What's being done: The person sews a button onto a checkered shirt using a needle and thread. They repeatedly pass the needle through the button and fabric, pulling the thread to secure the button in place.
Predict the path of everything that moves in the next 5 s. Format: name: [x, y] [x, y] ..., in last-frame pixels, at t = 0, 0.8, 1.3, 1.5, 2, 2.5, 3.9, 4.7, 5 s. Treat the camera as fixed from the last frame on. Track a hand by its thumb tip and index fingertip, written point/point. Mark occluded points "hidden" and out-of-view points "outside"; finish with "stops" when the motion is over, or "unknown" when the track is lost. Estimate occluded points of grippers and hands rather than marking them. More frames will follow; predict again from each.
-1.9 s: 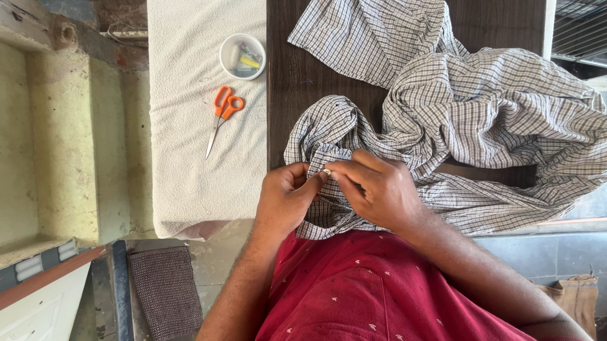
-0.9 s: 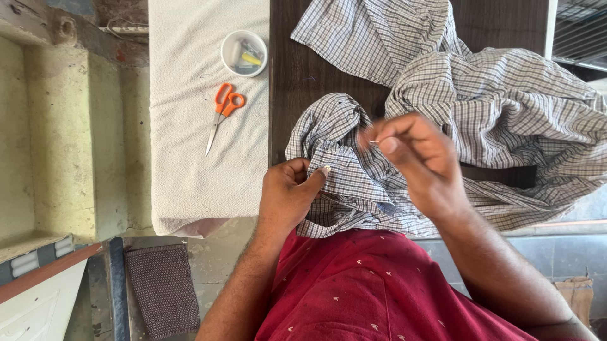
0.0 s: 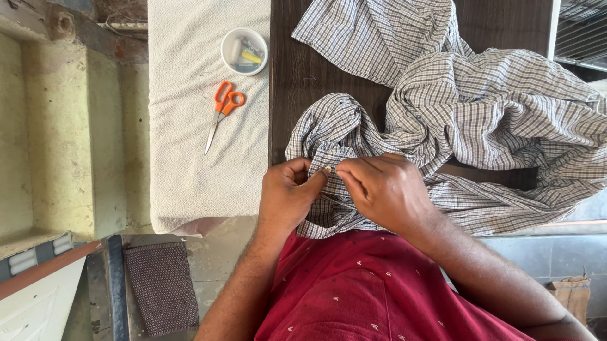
sewing needle with thread: [333, 170] [331, 170] [330, 171] [330, 171] [329, 171] hidden hidden hidden [345, 174]
left hand: [324, 171]/[315, 188] [325, 171]/[319, 174] [324, 174]/[320, 173] [322, 173]/[321, 172] [322, 173]/[320, 170] [315, 166]/[321, 172] [311, 170]/[319, 168] [326, 178]/[311, 164] [325, 175]/[311, 157]
right hand: [340, 173]/[344, 171] [342, 176]/[342, 170] [339, 173]/[337, 167] [338, 174]/[336, 166] [342, 176]/[340, 168] [349, 176]/[340, 167] [348, 178]/[343, 174] [366, 160]/[359, 168] [343, 181]/[347, 169]

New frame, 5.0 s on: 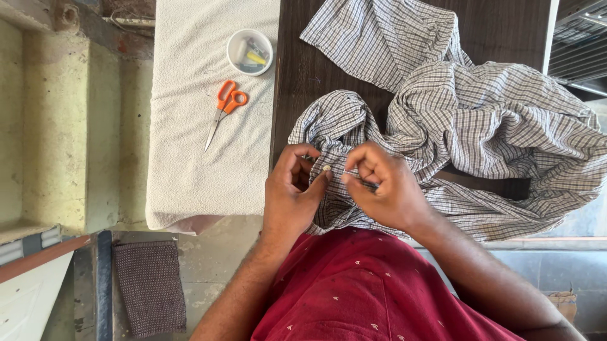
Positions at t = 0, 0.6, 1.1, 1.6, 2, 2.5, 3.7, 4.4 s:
sewing needle with thread: [348, 173] [330, 171] [329, 173] hidden hidden hidden [334, 170] [328, 172]
left hand: [328, 173]/[317, 155] [324, 180]/[304, 142] [314, 176]/[316, 174] [324, 179]/[322, 179] [321, 176]/[313, 181] [321, 176]/[314, 179] [318, 170]/[310, 184] [318, 173]/[308, 186]
right hand: [345, 180]/[350, 169] [336, 175]/[336, 168] [331, 178]/[338, 176] [337, 174]/[338, 170] [335, 176]/[337, 173] [333, 175]/[333, 171] [344, 175]/[344, 170] [338, 177]/[340, 174]

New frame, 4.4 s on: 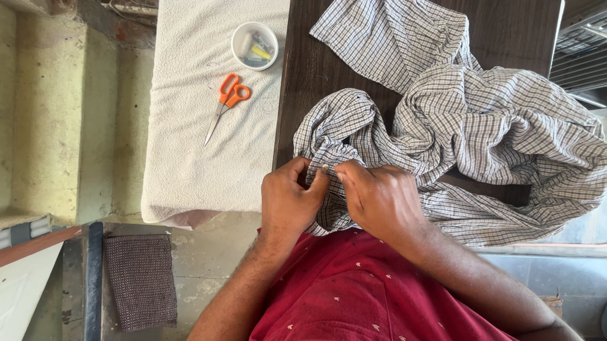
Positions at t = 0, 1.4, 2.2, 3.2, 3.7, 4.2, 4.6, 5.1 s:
small white button: [324, 168] [324, 167] hidden hidden hidden hidden hidden [319, 154]
sewing needle with thread: [333, 170] [336, 170] hidden hidden [328, 165] [323, 157] hidden hidden
left hand: [322, 171]/[311, 184] [322, 171]/[312, 176] [315, 160]/[305, 161] [306, 160]/[298, 164] [310, 162]/[301, 163] [311, 162]/[300, 161] [310, 159]/[298, 160] [313, 158]/[316, 159]
right hand: [343, 175]/[344, 173] [352, 174]/[352, 172] [358, 181]/[347, 167] [392, 168]/[392, 156] [339, 175]/[339, 167] [334, 161]/[333, 154] [339, 167]/[340, 157] [333, 194]/[337, 166]

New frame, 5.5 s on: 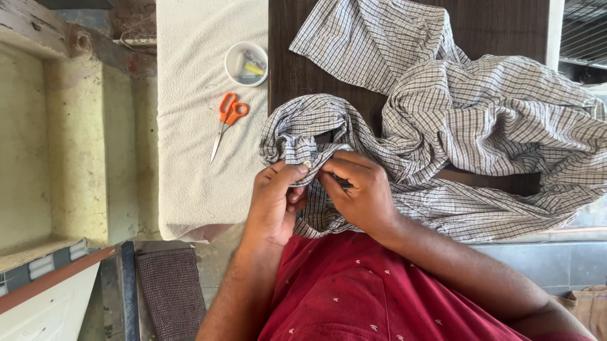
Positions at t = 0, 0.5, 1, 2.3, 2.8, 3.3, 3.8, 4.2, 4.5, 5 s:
small white button: [307, 165] [310, 171] [308, 172] [301, 160] [298, 157] [292, 154] [287, 153] [287, 152] [287, 156] [289, 157]
left hand: [301, 169]/[296, 177] [303, 174]/[300, 181] [303, 175]/[293, 182] [297, 164]/[291, 174] [292, 161]/[286, 171] [287, 160]/[278, 172] [281, 157]/[274, 167] [282, 157]/[276, 166] [283, 160]/[274, 171] [284, 162]/[278, 170]
right hand: [322, 175]/[320, 165] [325, 181]/[328, 175] [330, 181]/[334, 178] [348, 246]/[344, 245] [394, 273]/[390, 274] [412, 254]/[410, 251] [428, 240]/[431, 234] [414, 273]/[425, 273] [387, 256]/[388, 257] [338, 194]/[324, 189]

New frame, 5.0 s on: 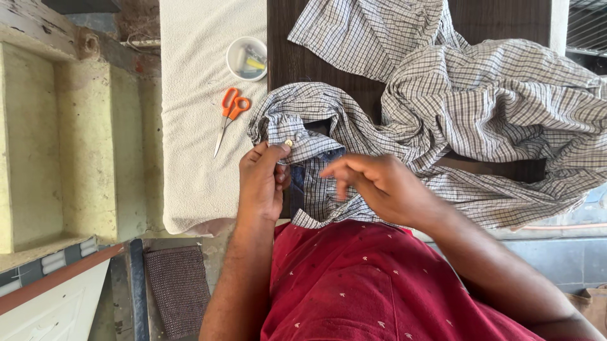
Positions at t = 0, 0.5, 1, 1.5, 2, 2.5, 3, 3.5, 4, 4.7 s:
checkered shirt: [420, 116] [418, 113] [418, 109] [414, 105] stops
small white button: [288, 143] [294, 144] [302, 145] hidden hidden hidden hidden hidden hidden hidden
left hand: [284, 148]/[278, 155] [287, 150]/[291, 150] [282, 159]/[287, 151] [297, 157]/[301, 151] [303, 162]/[300, 159] [303, 153]/[302, 158] [301, 156]/[302, 157] [302, 154]/[302, 154] [304, 155]/[303, 155] [311, 160]/[309, 150]
right hand: [336, 175]/[323, 170] [311, 154]/[297, 140] [317, 159]/[308, 142] [318, 165]/[318, 150] [319, 166]/[317, 159] [347, 155]/[329, 148] [330, 160]/[327, 151] [328, 162]/[324, 154] [328, 162]/[325, 154] [328, 164]/[331, 160]

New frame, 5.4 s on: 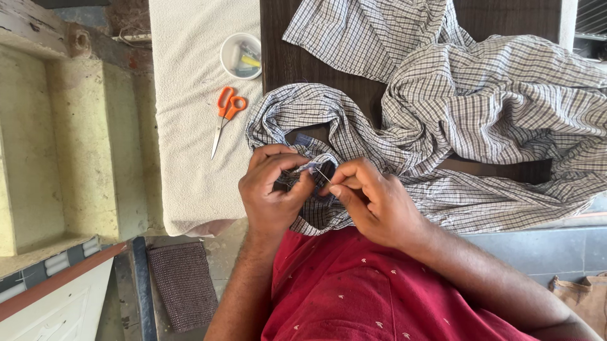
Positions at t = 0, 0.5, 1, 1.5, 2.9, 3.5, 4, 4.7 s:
checkered shirt: [421, 116] [421, 116] [414, 117] [413, 119] [410, 119] [409, 119] [410, 116] [409, 110]
sewing needle with thread: [322, 176] [331, 200] [307, 167] [319, 147] hidden hidden hidden hidden
left hand: [304, 171]/[303, 161] [303, 168]/[298, 160] [317, 180]/[308, 180] [318, 188]/[307, 186] [294, 192]/[284, 188] [300, 198]/[301, 193] [296, 193]/[297, 195] [296, 191]/[295, 197]
right hand: [336, 190]/[340, 178] [344, 222]/[348, 216] [313, 168]/[310, 165] [321, 141]/[319, 150] [326, 187]/[317, 184] [322, 197]/[309, 189] [363, 169]/[341, 158] [359, 154]/[365, 150]

